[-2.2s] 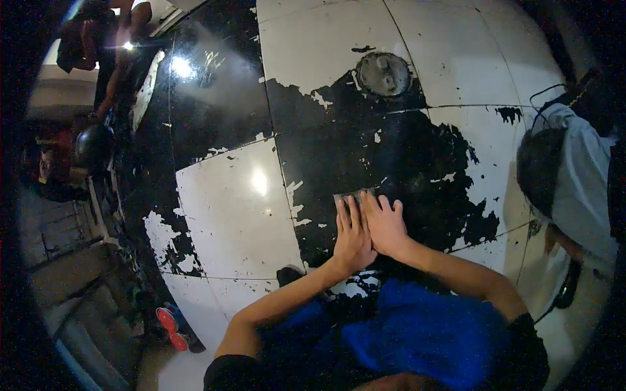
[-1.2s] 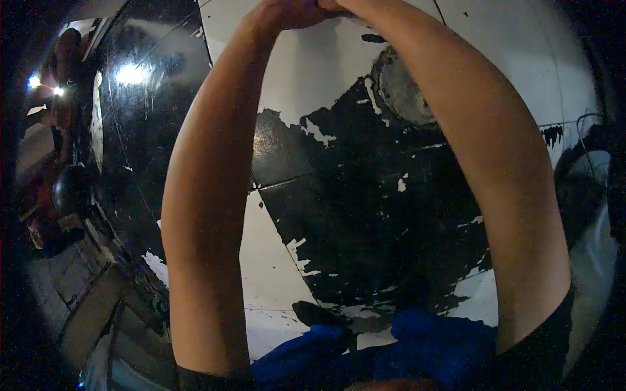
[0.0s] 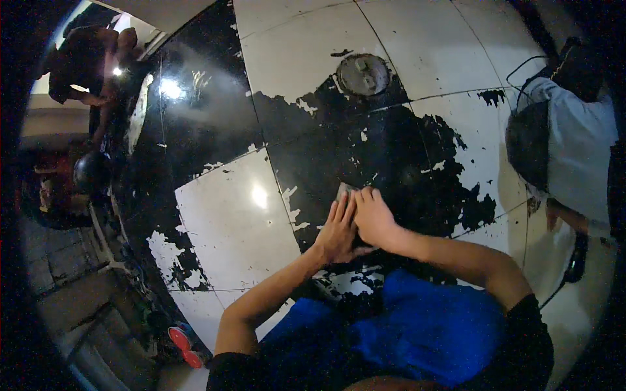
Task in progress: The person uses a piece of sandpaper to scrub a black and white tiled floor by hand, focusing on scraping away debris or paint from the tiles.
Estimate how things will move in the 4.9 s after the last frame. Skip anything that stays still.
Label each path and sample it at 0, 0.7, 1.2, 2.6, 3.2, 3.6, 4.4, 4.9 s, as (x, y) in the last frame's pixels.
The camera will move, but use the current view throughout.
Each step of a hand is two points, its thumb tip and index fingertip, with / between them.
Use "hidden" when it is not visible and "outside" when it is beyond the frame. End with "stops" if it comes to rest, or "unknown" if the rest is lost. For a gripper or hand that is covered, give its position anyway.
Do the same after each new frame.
small piece of sandpaper: (350, 195) (355, 205) (344, 200) (317, 137) (349, 182) (326, 127) (329, 109) (337, 125)
left hand: (371, 247)/(361, 201) (354, 232)/(358, 215) (350, 229)/(354, 208) (329, 168)/(326, 152) (347, 215)/(352, 197) (316, 152)/(330, 140) (319, 138)/(329, 120) (330, 156)/(341, 142)
right hand: (362, 224)/(361, 201) (368, 238)/(372, 228) (355, 223)/(350, 205) (339, 155)/(324, 134) (362, 216)/(355, 189) (335, 154)/(332, 132) (339, 144)/(332, 119) (347, 160)/(342, 132)

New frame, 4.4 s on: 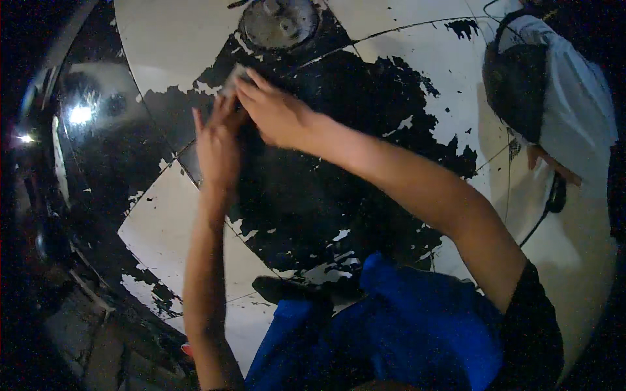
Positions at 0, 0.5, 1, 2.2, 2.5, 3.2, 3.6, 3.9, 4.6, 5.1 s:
small piece of sandpaper: (235, 82) (251, 101) hidden (199, 148) (184, 38) (388, 65) (250, 125) (210, 31) (368, 5) (260, 202)
left hand: (233, 124)/(239, 95) (253, 143)/(262, 120) (198, 3)/outside (215, 183)/(216, 164) (182, 66)/(186, 48) (386, 96)/(391, 73) (272, 168)/(263, 141) (228, 172)/(214, 145) (224, 310)/(215, 295) (227, 270)/(212, 251)
right hand: (261, 123)/(242, 95) (275, 142)/(258, 110) (210, 2)/outside (220, 170)/(199, 151) (186, 62)/(184, 51) (394, 102)/(390, 67) (276, 157)/(255, 125) (229, 46)/(228, 33) (353, 11)/outside (268, 246)/(263, 214)

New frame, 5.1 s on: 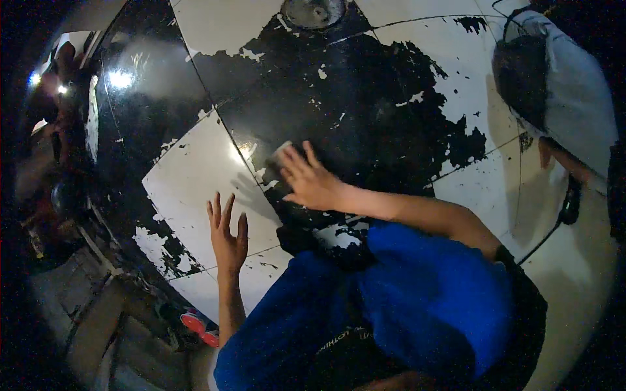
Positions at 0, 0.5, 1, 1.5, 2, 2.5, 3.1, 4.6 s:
small piece of sandpaper: (285, 158) (375, 131) (371, 124) (382, 116) (352, 131) (321, 146) (336, 151) (309, 125)
left hand: (243, 216)/(233, 195) (302, 207)/(304, 185) (279, 195)/(277, 175) (299, 185)/(303, 168) (309, 196)/(309, 177) (317, 175)/(304, 146) (322, 137)/(309, 110) (319, 166)/(315, 153)
right hand: (285, 199)/(286, 170) (370, 151)/(375, 139) (373, 144)/(369, 124) (380, 134)/(379, 121) (386, 126)/(386, 109) (333, 152)/(323, 138) (344, 165)/(335, 153) (321, 145)/(302, 127)

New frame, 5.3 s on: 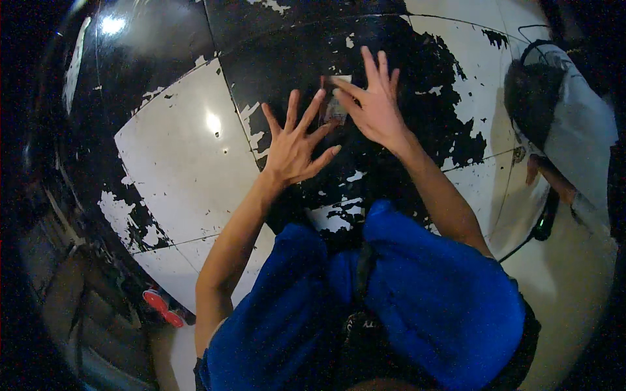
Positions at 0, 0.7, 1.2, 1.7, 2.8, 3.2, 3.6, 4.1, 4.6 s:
small piece of sandpaper: (335, 99) (314, 102) (317, 108) (318, 110) (325, 104) (324, 105) (324, 103) (326, 100) (321, 112)
left hand: (336, 148)/(332, 122) (314, 134)/(308, 109) (310, 130)/(303, 113) (316, 123)/(313, 109) (304, 117)/(314, 103) (304, 119)/(314, 104) (304, 110)/(311, 97) (308, 114)/(313, 96) (312, 122)/(313, 107)
right hand: (337, 98)/(338, 79) (329, 115)/(342, 98) (336, 122)/(342, 103) (338, 129)/(334, 103) (341, 111)/(341, 101) (340, 113)/(341, 105) (341, 107)/(343, 100) (337, 110)/(337, 97) (331, 118)/(327, 103)

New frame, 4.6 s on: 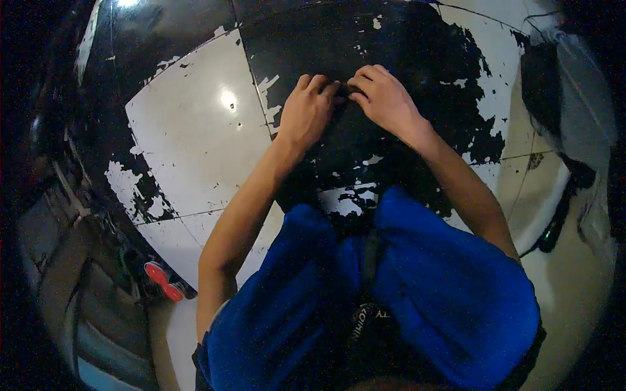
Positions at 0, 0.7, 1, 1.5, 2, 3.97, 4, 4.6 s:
small piece of sandpaper: (343, 90) (318, 54) outside outside outside outside outside (264, 15)
left hand: (333, 99)/(336, 84) (306, 69)/(307, 61) (299, 11)/(300, 3) (295, 8)/(298, 1) (302, 8)/(301, 7) (378, 2)/outside (371, 3)/outside (254, 25)/(264, 17)
right hand: (353, 97)/(350, 82) (330, 62)/(329, 59) (319, 3)/(319, 2) outside/(317, 2) (328, 4)/(330, 5) (405, 9)/(396, 1) (399, 8)/(390, 0) (275, 13)/(272, 13)

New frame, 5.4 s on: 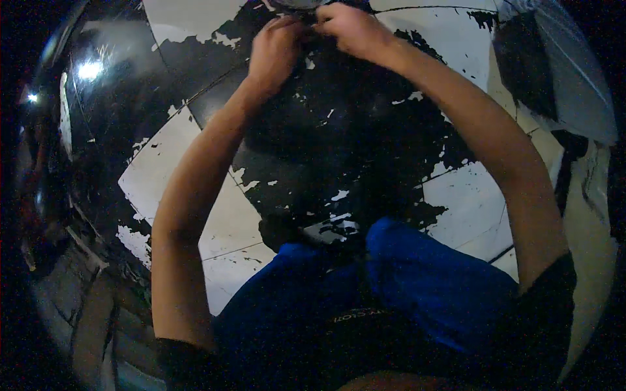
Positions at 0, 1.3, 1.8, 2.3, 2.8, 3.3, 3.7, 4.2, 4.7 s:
small piece of sandpaper: (310, 24) (198, 96) (244, 115) (287, 141) (250, 63) (271, 99) (287, 134) stops
left hand: (299, 37)/(307, 30) (194, 105)/(197, 99) (238, 126)/(239, 117) (277, 161)/(285, 146) (241, 79)/(248, 71) (253, 111)/(265, 100) (278, 149)/(283, 136) (278, 150)/(278, 136) (282, 153)/(278, 143)
right hand: (329, 33)/(316, 30) (211, 99)/(212, 96) (260, 122)/(258, 116) (296, 148)/(300, 146) (268, 64)/(257, 62) (287, 103)/(276, 97) (306, 141)/(300, 138) (306, 136)/(293, 125) (305, 145)/(292, 129)

